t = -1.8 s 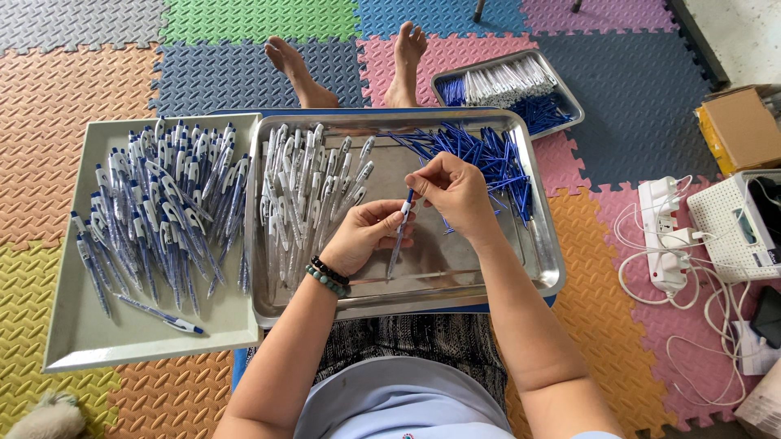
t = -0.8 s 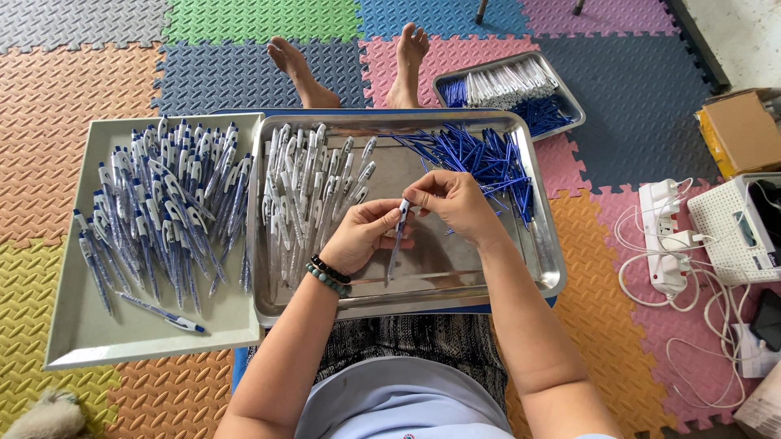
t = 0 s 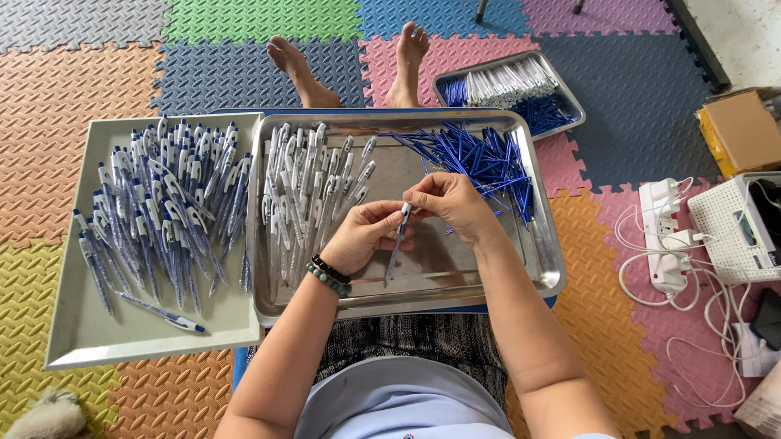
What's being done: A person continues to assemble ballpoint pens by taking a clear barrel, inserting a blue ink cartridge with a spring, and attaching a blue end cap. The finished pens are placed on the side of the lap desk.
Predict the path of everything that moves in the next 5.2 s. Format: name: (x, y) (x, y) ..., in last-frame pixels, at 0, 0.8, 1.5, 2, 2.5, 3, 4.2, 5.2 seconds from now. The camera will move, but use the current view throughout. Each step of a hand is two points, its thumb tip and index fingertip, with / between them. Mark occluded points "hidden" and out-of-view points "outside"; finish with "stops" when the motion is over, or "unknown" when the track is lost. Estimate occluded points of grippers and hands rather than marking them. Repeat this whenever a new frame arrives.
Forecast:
clear pen barrel with white clip: (355, 191) (355, 191) (355, 191) (355, 191) (383, 195) (410, 198) (389, 183) (409, 211)
blue ink cartridge: hidden (437, 196) (431, 187) (437, 208) (423, 221) (423, 221) hidden (448, 151)
left hand: (404, 212)/(413, 204) (289, 179)/(281, 160) (290, 175)/(284, 162) (413, 217)/(420, 203) (351, 192)/(351, 187) (406, 208)/(409, 195) (389, 197)/(397, 185) (411, 223)/(415, 200)
right hand: (402, 195)/(410, 197) (444, 189)/(444, 190) (442, 197)/(441, 196) (440, 210)/(431, 200) (465, 191)/(471, 181) (448, 148)/(466, 145) (417, 219)/(423, 218) (444, 156)/(452, 143)

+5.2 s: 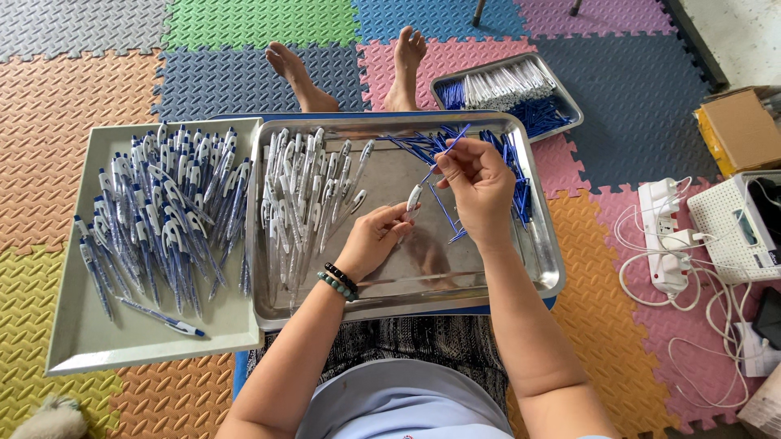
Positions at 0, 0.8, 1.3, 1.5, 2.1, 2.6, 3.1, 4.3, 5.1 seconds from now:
blue ink cartridge: (444, 154) (406, 214) (402, 219) hidden hidden hidden hidden hidden hidden
blue pen end cap: hidden hidden hidden (434, 190) (431, 179) (433, 184) (430, 175) (423, 176) (424, 180)
right hand: (440, 158)/(449, 145) (461, 164)/(462, 161) (453, 187)/(455, 186) (433, 196)/(436, 169) (439, 183)/(435, 173) (436, 180)/(439, 181) (428, 166)/(428, 154) (422, 171)/(418, 171) (421, 173)/(425, 181)

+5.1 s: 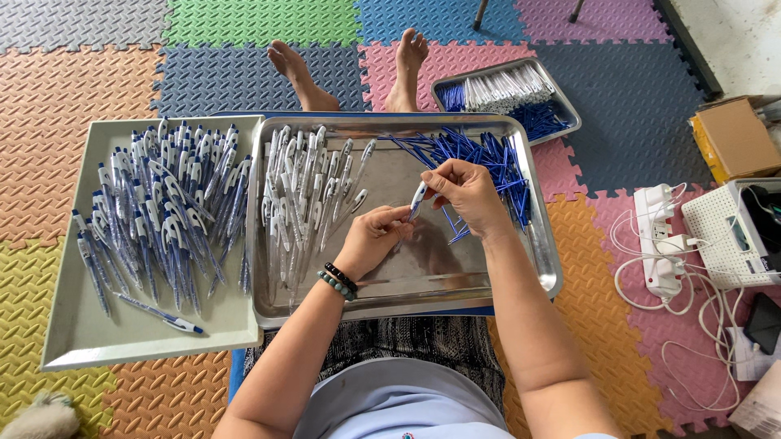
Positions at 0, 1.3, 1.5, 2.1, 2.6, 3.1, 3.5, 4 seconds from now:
clear pen barrel with white clip: (410, 213) (205, 164) hidden hidden hidden hidden hidden hidden
clear pen barrel with white clip: (348, 213) (348, 213) (348, 213) (348, 213) (360, 205) (408, 223) stops
left hand: (412, 227)/(413, 208) (211, 184)/(200, 168) (190, 201)/(172, 187) (335, 219)/(329, 213) (359, 211)/(354, 211) (411, 213)/(416, 202) stops
right hand: (423, 173)/(427, 182) (441, 185)/(443, 179) (449, 188)/(448, 187) (463, 214)/(464, 212) (447, 199)/(445, 195) (423, 180)/(428, 169) (413, 188)/(420, 179) (440, 187)/(438, 183)

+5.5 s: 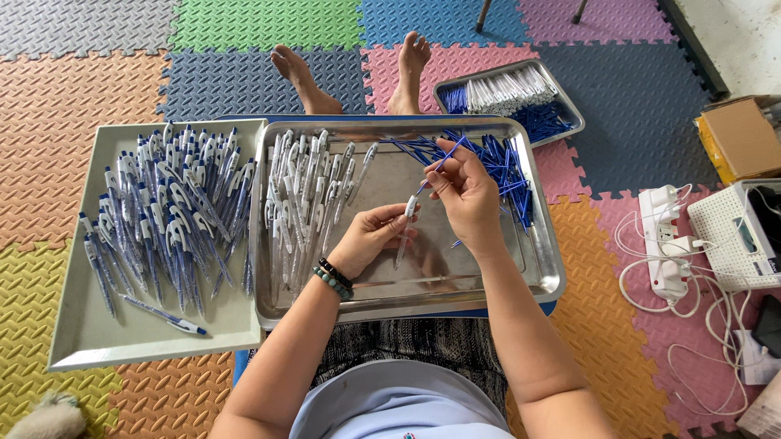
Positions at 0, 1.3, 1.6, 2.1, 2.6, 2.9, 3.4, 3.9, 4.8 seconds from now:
blue ink cartridge: (442, 162) (401, 231) (401, 229) (400, 229) (398, 230) (399, 230) hidden hidden hidden
blue pen end cap: hidden hidden hidden hidden hidden hidden (443, 188) (429, 177) (417, 186)
right hand: (431, 173)/(442, 143) (452, 187)/(443, 183) (440, 189)/(440, 185) (463, 197)/(462, 194) (477, 160)/(478, 161) (466, 156)/(479, 162) (440, 173)/(435, 174) (433, 168)/(441, 154) (414, 184)/(414, 170)

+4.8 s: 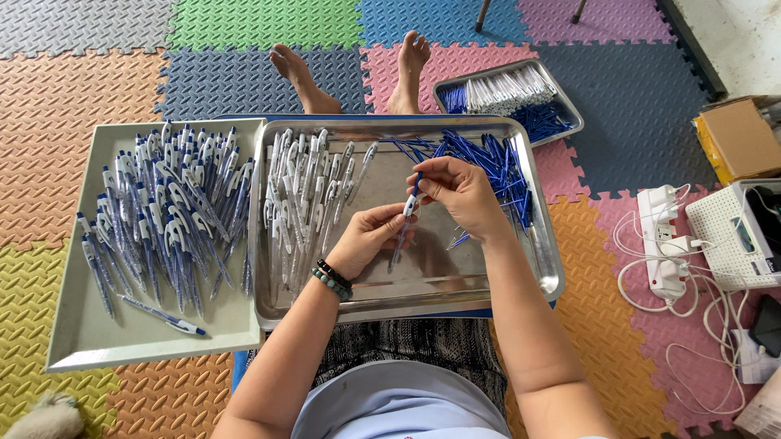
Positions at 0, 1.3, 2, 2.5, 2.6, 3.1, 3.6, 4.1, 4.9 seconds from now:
clear pen barrel with white clip: (403, 230) (401, 233) (215, 189) hidden hidden hidden hidden hidden hidden
left hand: (404, 216)/(411, 206) (405, 214)/(412, 205) (222, 196)/(210, 187) (299, 192)/(293, 182) (329, 199)/(321, 193) (336, 196)/(328, 195) (409, 207)/(407, 194) (409, 216)/(408, 201) (407, 216)/(405, 190)
right hand: (415, 183)/(415, 170) (413, 185)/(412, 180) (471, 184)/(476, 181) (451, 255)/(446, 243) (449, 252)/(449, 245) (443, 224)/(443, 218) (430, 182)/(436, 176) (412, 198)/(412, 192) (499, 259)/(495, 252)

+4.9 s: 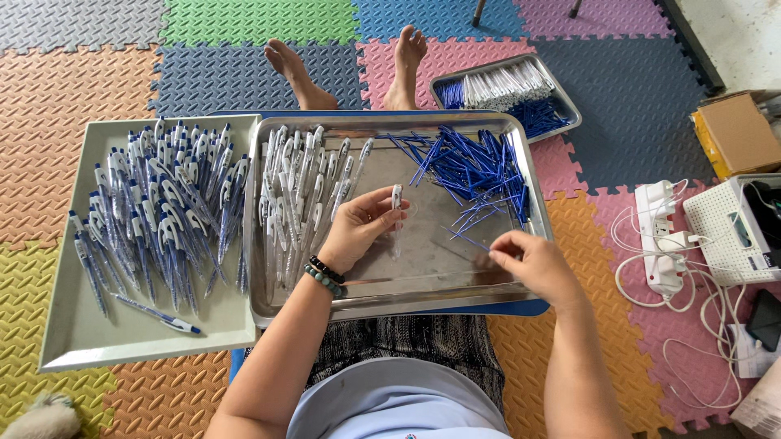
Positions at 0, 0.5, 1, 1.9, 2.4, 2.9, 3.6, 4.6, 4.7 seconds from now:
clear pen barrel with white clip: (395, 217) (404, 227) (406, 233) (402, 231) (399, 229) (400, 228) (406, 237) stops
blue ink cartridge: (473, 241) (456, 188) (433, 189) (401, 240) (398, 239) hidden hidden hidden hidden
left hand: (402, 214)/(399, 188) (413, 230)/(411, 203) (413, 234)/(413, 207) (410, 228)/(407, 200) (408, 224)/(405, 199) (410, 227)/(410, 201) (412, 232)/(418, 209) (407, 228)/(413, 208) (407, 227)/(412, 207)
right hand: (495, 257)/(491, 250) (484, 171)/(488, 162) (444, 165)/(445, 154) (463, 193)/(461, 191) (458, 200)/(459, 199) (433, 182)/(434, 179) (426, 187)/(429, 175) (423, 179)/(428, 170) (421, 182)/(430, 173)

